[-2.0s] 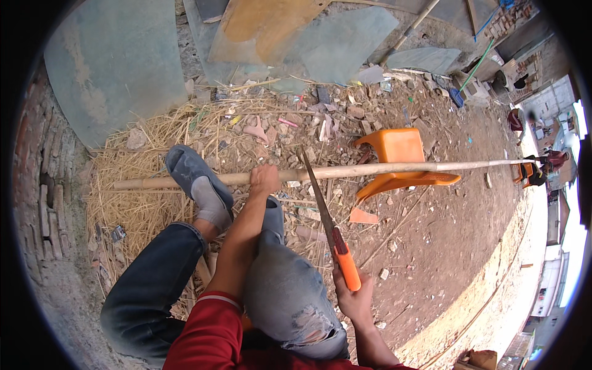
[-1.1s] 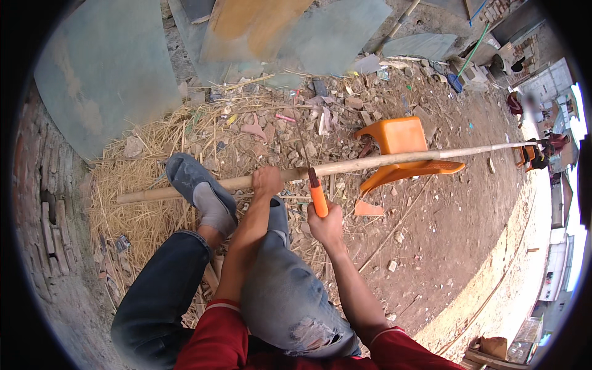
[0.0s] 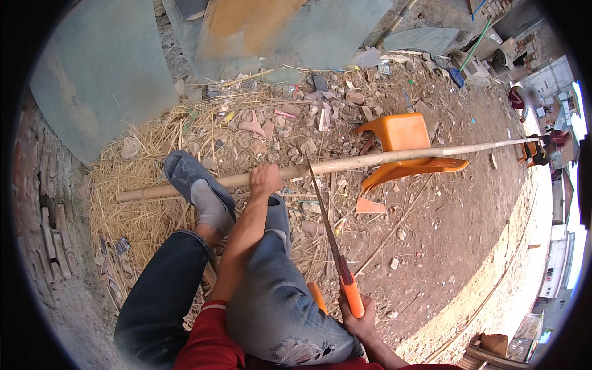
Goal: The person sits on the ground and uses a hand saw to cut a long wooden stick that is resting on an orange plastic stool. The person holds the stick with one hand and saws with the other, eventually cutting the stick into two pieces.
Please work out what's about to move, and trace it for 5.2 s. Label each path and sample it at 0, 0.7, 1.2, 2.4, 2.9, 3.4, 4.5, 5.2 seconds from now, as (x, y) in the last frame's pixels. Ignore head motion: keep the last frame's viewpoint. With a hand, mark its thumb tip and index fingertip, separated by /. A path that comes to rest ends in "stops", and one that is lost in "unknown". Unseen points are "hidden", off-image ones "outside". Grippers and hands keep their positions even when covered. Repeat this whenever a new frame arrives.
hand saw with orange handle: (339, 259) (334, 261) (317, 169) (369, 138) (327, 209) (338, 230) (345, 98) (331, 237)
right hand: (337, 291)/(339, 297) (334, 300)/(335, 300) (324, 203)/(325, 210) (370, 199)/(374, 195) (330, 248)/(332, 250) (346, 269)/(346, 276) (357, 91)/(355, 97) (334, 283)/(336, 284)

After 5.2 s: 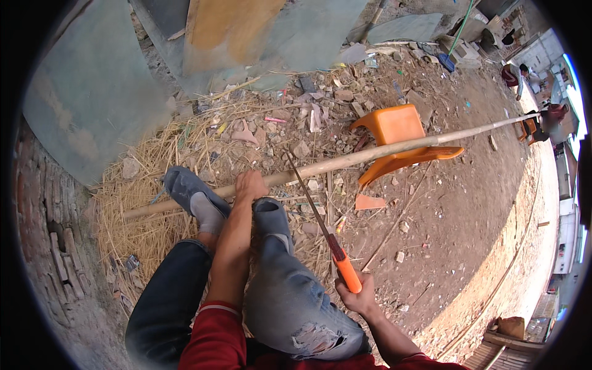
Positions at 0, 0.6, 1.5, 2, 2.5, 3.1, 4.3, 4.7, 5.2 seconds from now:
hand saw with orange handle: (330, 237) (315, 190) (353, 67) (334, 207) (327, 222) (308, 180) (321, 215) (320, 224) (302, 164)
long wooden stick: (316, 168) (321, 173) (316, 172) (322, 167) (320, 171) (324, 171) (320, 170) (316, 173) (339, 170)
right hand: (336, 283)/(339, 284) (321, 232)/(322, 231) (356, 109)/(357, 98) (341, 246)/(342, 243) (334, 260)/(335, 259) (312, 218)/(316, 220) (325, 254)/(328, 257) (331, 264)/(331, 265) (310, 183)/(313, 185)

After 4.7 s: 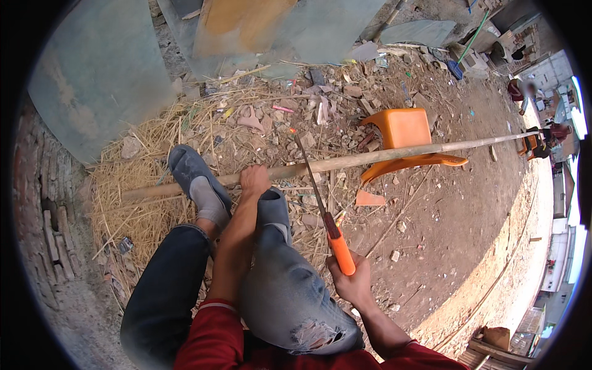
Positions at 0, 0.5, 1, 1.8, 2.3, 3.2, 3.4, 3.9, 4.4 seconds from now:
hand saw with orange handle: (326, 216) (312, 155) (313, 164) (328, 172) (327, 212) (331, 169) (352, 122) (348, 200) (338, 202)
long wooden stick: (322, 166) (345, 165) (330, 168) (331, 163) (326, 167) (315, 177) (318, 169) (339, 158) (331, 158)
left hand: (267, 179)/(265, 173) (268, 177)/(267, 173) (279, 182)/(277, 174) (285, 181)/(274, 171) (276, 181)/(274, 175) (281, 186)/(278, 180) (279, 183)/(275, 175) (276, 175)/(272, 167) (274, 175)/(272, 168)
right hand: (334, 256)/(334, 258) (318, 174)/(321, 177) (316, 196)/(319, 196) (332, 207)/(334, 211) (329, 255)/(330, 258) (332, 188)/(333, 193) (354, 152)/(357, 158) (344, 240)/(346, 242) (332, 246)/(335, 247)

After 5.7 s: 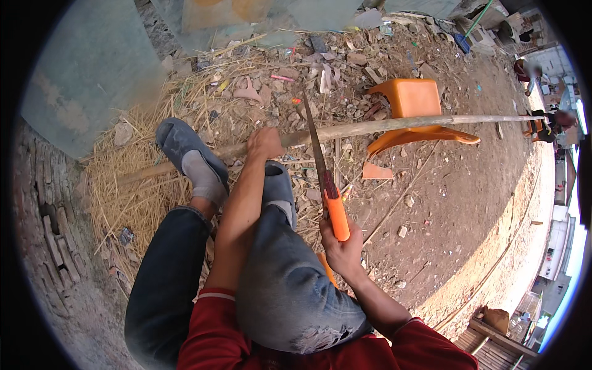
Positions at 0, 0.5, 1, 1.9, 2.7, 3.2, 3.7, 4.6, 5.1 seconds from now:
hand saw with orange handle: (325, 176) (320, 145) (308, 137) (315, 145) (317, 154) (318, 136) (326, 133) (321, 130) (317, 129)
long wooden stick: (327, 132) (331, 132) (325, 135) (328, 136) (330, 137) (332, 138) (339, 135) (335, 138) (330, 131)
right hand: (322, 223)/(324, 222) (320, 182)/(320, 178) (304, 171)/(308, 165) (312, 183)/(314, 184) (312, 193)/(315, 196) (320, 178)/(320, 180) (329, 175)/(329, 178) (322, 168)/(323, 169) (314, 177)/(316, 175)

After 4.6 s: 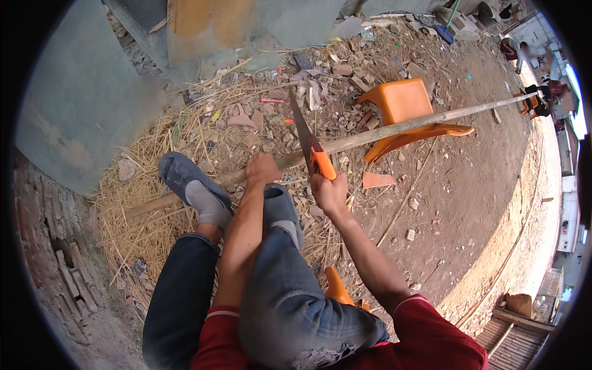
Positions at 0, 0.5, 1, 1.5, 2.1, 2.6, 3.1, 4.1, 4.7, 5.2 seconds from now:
hand saw with orange handle: (311, 144) (308, 144) (316, 179) (318, 205) (311, 142) (305, 148) (323, 86) (336, 211) (313, 128) (351, 186)
long wooden stick: (328, 148) (323, 143) (318, 144) (319, 143) (326, 146) (318, 143) (317, 152) (318, 148) (293, 153) (311, 144)
left hand: (274, 169)/(271, 162) (271, 167)/(268, 160) (268, 173)/(265, 166) (270, 161)/(266, 156) (273, 168)/(269, 161) (267, 169)/(264, 163) (271, 172)/(266, 167) (271, 171)/(268, 164) (267, 165)/(263, 158) (255, 188)/(246, 181)
right hand: (317, 181)/(318, 182) (310, 191)/(312, 188) (319, 218)/(320, 216) (316, 241)/(317, 238) (311, 188)/(313, 188) (311, 191)/(311, 187) (323, 113)/(322, 112) (340, 261)/(339, 260) (313, 136)/(315, 140) (361, 254)/(369, 254)

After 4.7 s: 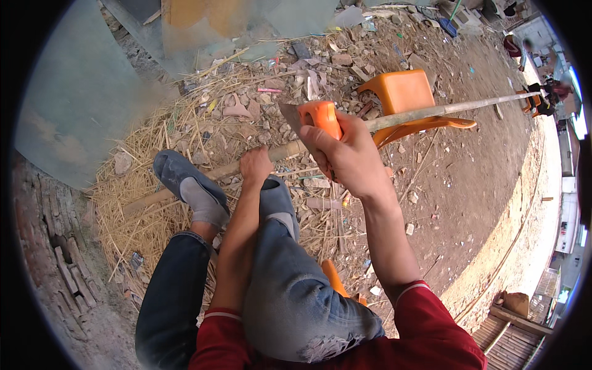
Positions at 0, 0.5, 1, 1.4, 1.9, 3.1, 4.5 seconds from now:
hand saw with orange handle: (310, 122) (352, 184) (363, 219) (362, 229) stops
long wooden stick: (296, 148) (315, 139) (316, 139) (313, 144) (310, 142) (314, 136) (319, 139)
left hand: (269, 160)/(265, 153) (257, 183)/(247, 175) (206, 162)/(217, 159) (191, 170)/(199, 176) (182, 183)/(188, 191) (93, 155)/(110, 151) (420, 9)/(391, 9)
right hand: (312, 131)/(315, 135) (360, 253)/(369, 253) (378, 258)/(377, 244) (330, 108)/(328, 104) (320, 115)/(321, 114) (317, 108)/(318, 108) (435, 93)/(452, 78)

